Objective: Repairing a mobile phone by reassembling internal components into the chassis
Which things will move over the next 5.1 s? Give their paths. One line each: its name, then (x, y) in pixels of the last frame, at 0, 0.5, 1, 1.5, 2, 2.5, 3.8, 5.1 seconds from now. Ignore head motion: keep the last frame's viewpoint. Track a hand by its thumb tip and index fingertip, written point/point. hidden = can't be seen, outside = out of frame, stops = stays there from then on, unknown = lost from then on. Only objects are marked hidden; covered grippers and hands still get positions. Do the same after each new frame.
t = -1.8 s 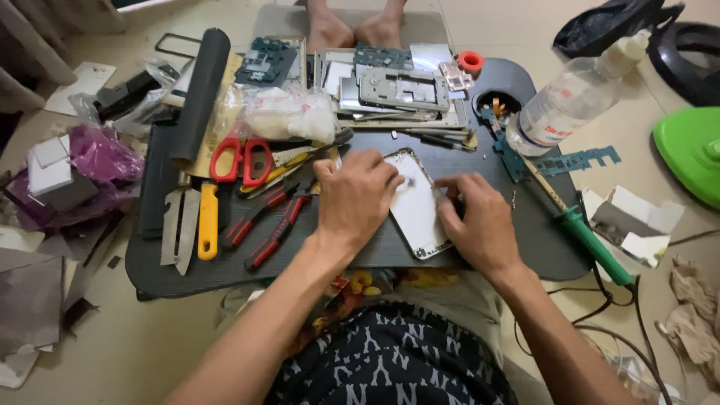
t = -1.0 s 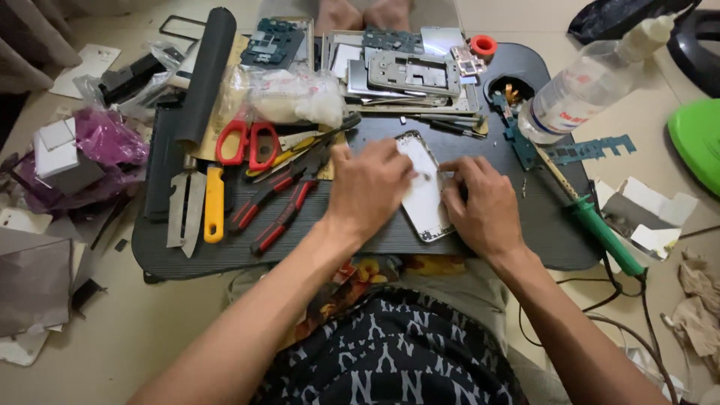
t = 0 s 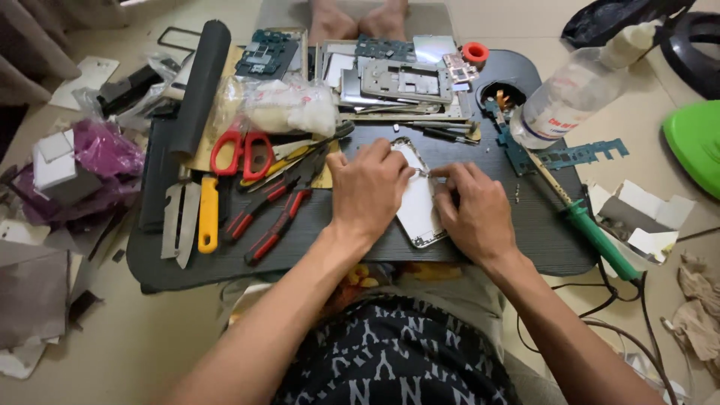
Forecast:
small thin phone component strip: (422, 173) (422, 172) (424, 175) (426, 189) (421, 163) (423, 169) (425, 175) (434, 175)
left hand: (413, 170)/(402, 169) (412, 170)/(401, 169) (416, 171)/(406, 171) (419, 183)/(408, 185) (413, 162)/(399, 158) (414, 168)/(404, 165) (418, 173)/(405, 171) (426, 178)/(417, 174)
right hand: (441, 193)/(431, 178) (442, 190)/(434, 178) (442, 190)/(436, 177) (443, 191)/(436, 178) (442, 189)/(434, 176) (441, 189)/(433, 175) (442, 187)/(434, 173) (426, 185)/(445, 185)

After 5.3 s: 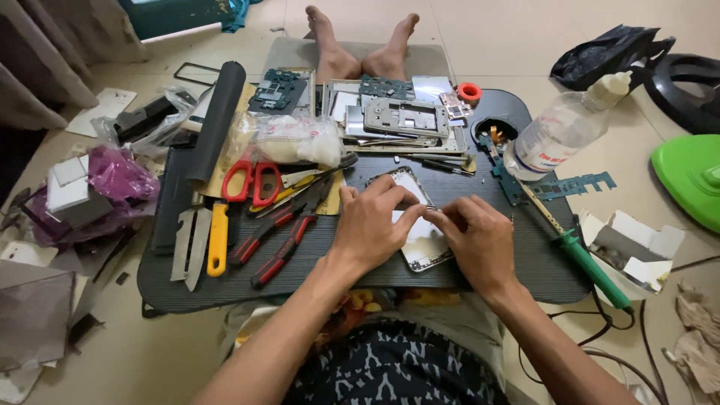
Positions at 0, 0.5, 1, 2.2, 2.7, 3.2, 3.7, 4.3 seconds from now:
right hand: (425, 217)/(442, 219) (427, 212)/(440, 216) (440, 222)/(440, 211) (427, 217)/(435, 215) (437, 217)/(431, 203) (434, 214)/(431, 206) (431, 215)/(438, 212) (430, 214)/(434, 208)

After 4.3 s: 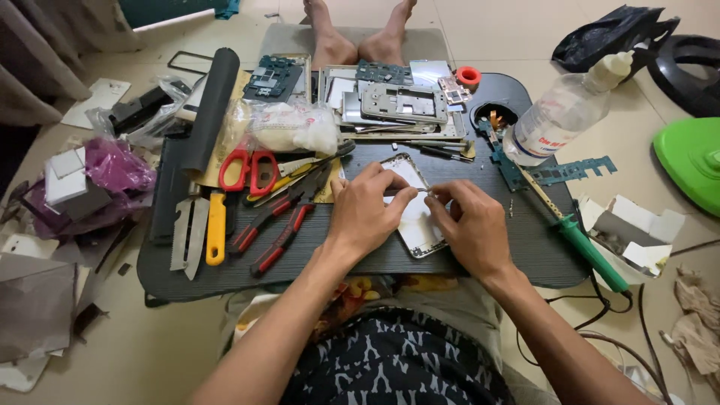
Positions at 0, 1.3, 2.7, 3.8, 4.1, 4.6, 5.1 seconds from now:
right hand: (428, 199)/(432, 192) (429, 199)/(429, 192) (426, 197)/(432, 196) (433, 195)/(432, 191) (426, 202)/(428, 194) (429, 196)/(433, 193) (434, 192)/(441, 180)

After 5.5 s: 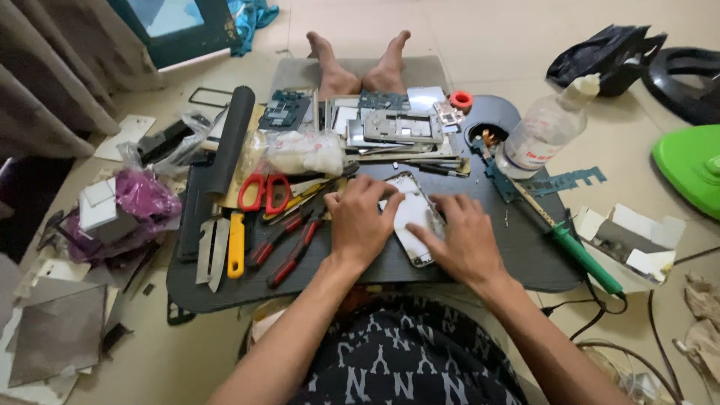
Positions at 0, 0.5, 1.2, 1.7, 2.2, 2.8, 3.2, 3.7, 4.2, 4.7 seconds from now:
small thin phone component strip: (411, 195) (411, 198) (415, 209) (414, 210) (418, 212) (413, 205) (415, 207) (416, 204) (418, 208) (414, 200)
left hand: (402, 198)/(394, 197) (404, 195)/(397, 196) (411, 211)/(402, 210) (410, 212)/(400, 211) (414, 213)/(404, 214) (406, 205)/(398, 205) (409, 204)/(400, 206) (410, 200)/(400, 201) (414, 209)/(404, 209) (404, 203)/(397, 205)
right hand: (409, 228)/(430, 198) (393, 253)/(437, 189) (398, 253)/(434, 192) (396, 254)/(435, 192) (397, 251)/(436, 193) (398, 254)/(433, 196) (394, 253)/(433, 194) (396, 251)/(436, 195) (394, 254)/(432, 197) (427, 211)/(413, 192)

